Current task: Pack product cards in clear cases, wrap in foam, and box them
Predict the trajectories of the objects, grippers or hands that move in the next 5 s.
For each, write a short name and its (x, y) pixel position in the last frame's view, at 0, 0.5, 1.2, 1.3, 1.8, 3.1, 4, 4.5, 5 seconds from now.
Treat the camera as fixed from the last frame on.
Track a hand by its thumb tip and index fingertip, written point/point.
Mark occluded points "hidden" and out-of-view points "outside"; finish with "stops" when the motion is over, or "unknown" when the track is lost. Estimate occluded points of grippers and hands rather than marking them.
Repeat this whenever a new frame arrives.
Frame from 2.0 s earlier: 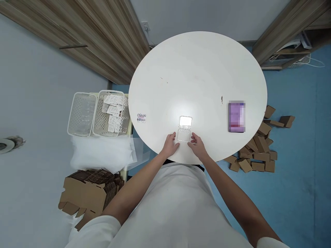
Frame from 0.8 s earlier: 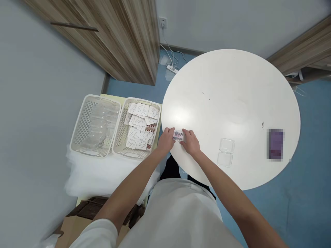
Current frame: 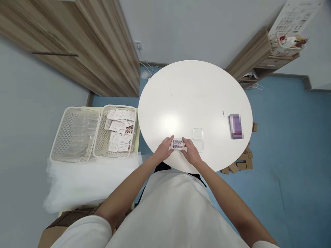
white card of purple press-on nails: (178, 145) (200, 147) (199, 146) (198, 146) (199, 146) (200, 162) (203, 165) (201, 163) (204, 158)
clear hinged plastic case: (198, 140) (198, 140) (198, 140) (198, 140) (198, 140) (201, 154) (202, 163) (201, 161) (204, 158)
left hand: (173, 150)/(175, 136) (195, 153)/(196, 142) (192, 152)/(195, 141) (192, 152)/(195, 141) (192, 152)/(195, 140) (194, 161)/(192, 151) (195, 163)/(195, 154) (193, 162)/(192, 152) (202, 165)/(199, 159)
right hand: (183, 150)/(182, 138) (204, 153)/(201, 142) (202, 152)/(200, 141) (202, 152)/(200, 141) (203, 151)/(201, 141) (210, 151)/(206, 145) (212, 164)/(208, 156) (206, 168)/(207, 158) (210, 164)/(211, 154)

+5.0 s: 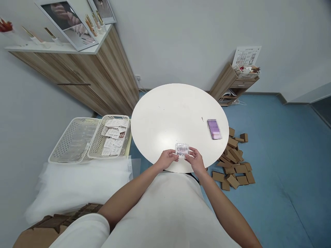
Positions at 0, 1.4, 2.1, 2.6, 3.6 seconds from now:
white card of purple press-on nails: (182, 150) (167, 148) (142, 138) stops
clear hinged plastic case: (182, 150) (167, 147) (142, 137) stops
left hand: (180, 156)/(179, 154) (165, 154)/(161, 148) (142, 143)/(137, 137) (141, 145)/(137, 137) (143, 149)/(135, 142)
right hand: (186, 155)/(189, 148) (172, 153)/(170, 141) (146, 144)/(148, 132) (144, 144)/(146, 133) (156, 152)/(159, 143)

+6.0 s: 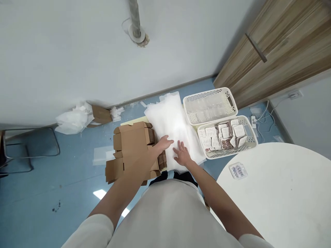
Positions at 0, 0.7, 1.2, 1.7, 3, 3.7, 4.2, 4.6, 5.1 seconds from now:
thin white foam sheet: (175, 132) (175, 135) (175, 134) (177, 141) (235, 208) (236, 204) (239, 204) stops
right hand: (175, 158)/(173, 149) (182, 145)/(181, 141) (187, 142)/(186, 138) (190, 159)/(195, 150) outside outside/(255, 246) (234, 241)/(245, 232) (238, 240)/(249, 233) (242, 228)/(255, 222)

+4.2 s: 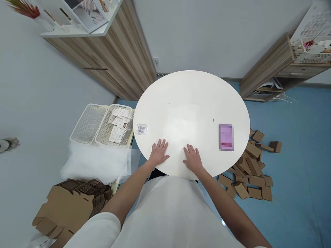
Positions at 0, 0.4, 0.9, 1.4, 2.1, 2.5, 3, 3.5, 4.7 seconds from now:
white card of purple press-on nails: (142, 129) (142, 129) (142, 129) (142, 130) (154, 135) (174, 146) (180, 151) (180, 151) (179, 154)
clear hinged plastic case: (142, 129) (142, 129) (142, 129) (143, 130) (153, 135) (174, 146) (180, 151) (180, 150) (179, 154)
left hand: (168, 155)/(169, 144) (170, 152)/(171, 140) (155, 146)/(152, 132) (137, 136)/(136, 127) (147, 141)/(151, 135) (165, 151)/(170, 147) (172, 159)/(178, 154) (172, 159)/(176, 151) (164, 159)/(167, 160)
right hand: (185, 160)/(183, 149) (187, 157)/(186, 146) (175, 150)/(176, 138) (138, 143)/(149, 132) (150, 148)/(156, 138) (179, 157)/(177, 150) (187, 162)/(183, 154) (186, 162)/(183, 154) (181, 172)/(182, 166)

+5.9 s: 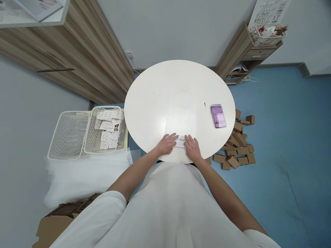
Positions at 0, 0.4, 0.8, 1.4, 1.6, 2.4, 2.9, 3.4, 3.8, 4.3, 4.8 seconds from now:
thin white foam sheet: (180, 124) (181, 123) (180, 127) (181, 127) (181, 127) (179, 132) (177, 134) (178, 132) (177, 133) (177, 135) (177, 138)
left hand: (172, 148)/(177, 148) (175, 149)/(178, 145) (176, 152)/(176, 149) (173, 137)/(173, 136) (170, 135)/(169, 136) (176, 153)/(178, 146) (174, 157)/(176, 152) (165, 142)/(165, 144) (163, 142)/(162, 137) (173, 151)/(176, 142) (173, 157)/(176, 148)
right hand: (187, 147)/(182, 145) (183, 150)/(182, 146) (183, 152)/(184, 150) (188, 138)/(186, 136) (191, 137)/(187, 136) (185, 154)/(182, 147) (185, 157)/(182, 153) (187, 141)/(186, 140) (193, 142)/(194, 136) (183, 151)/(180, 144) (183, 157)/(181, 150)

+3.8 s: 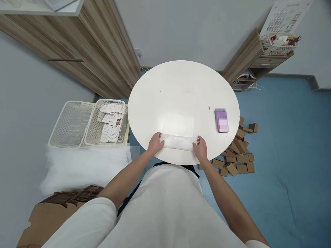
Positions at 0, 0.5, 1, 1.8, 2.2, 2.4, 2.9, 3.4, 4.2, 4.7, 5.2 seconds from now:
thin white foam sheet: (178, 134) (178, 136) (177, 141) (178, 141) (177, 141) (177, 141) (179, 138) (179, 134) (172, 134) stops
left hand: (163, 141)/(163, 136) (172, 151)/(177, 142) (172, 157)/(176, 148) (171, 157)/(176, 149) (172, 158)/(176, 149) (173, 158)/(176, 149) (175, 152)/(178, 143) (180, 156)/(184, 145) (167, 149)/(159, 139) (166, 145)/(164, 146) (172, 153)/(176, 148)
right hand: (194, 144)/(196, 138) (183, 152)/(180, 145) (182, 158)/(181, 151) (186, 152)/(188, 148) (187, 152)/(195, 148) (186, 152)/(192, 149) (190, 147)/(190, 147) (186, 143)/(186, 141) (179, 149)/(180, 139) (177, 150)/(178, 139) (176, 146)/(176, 140)

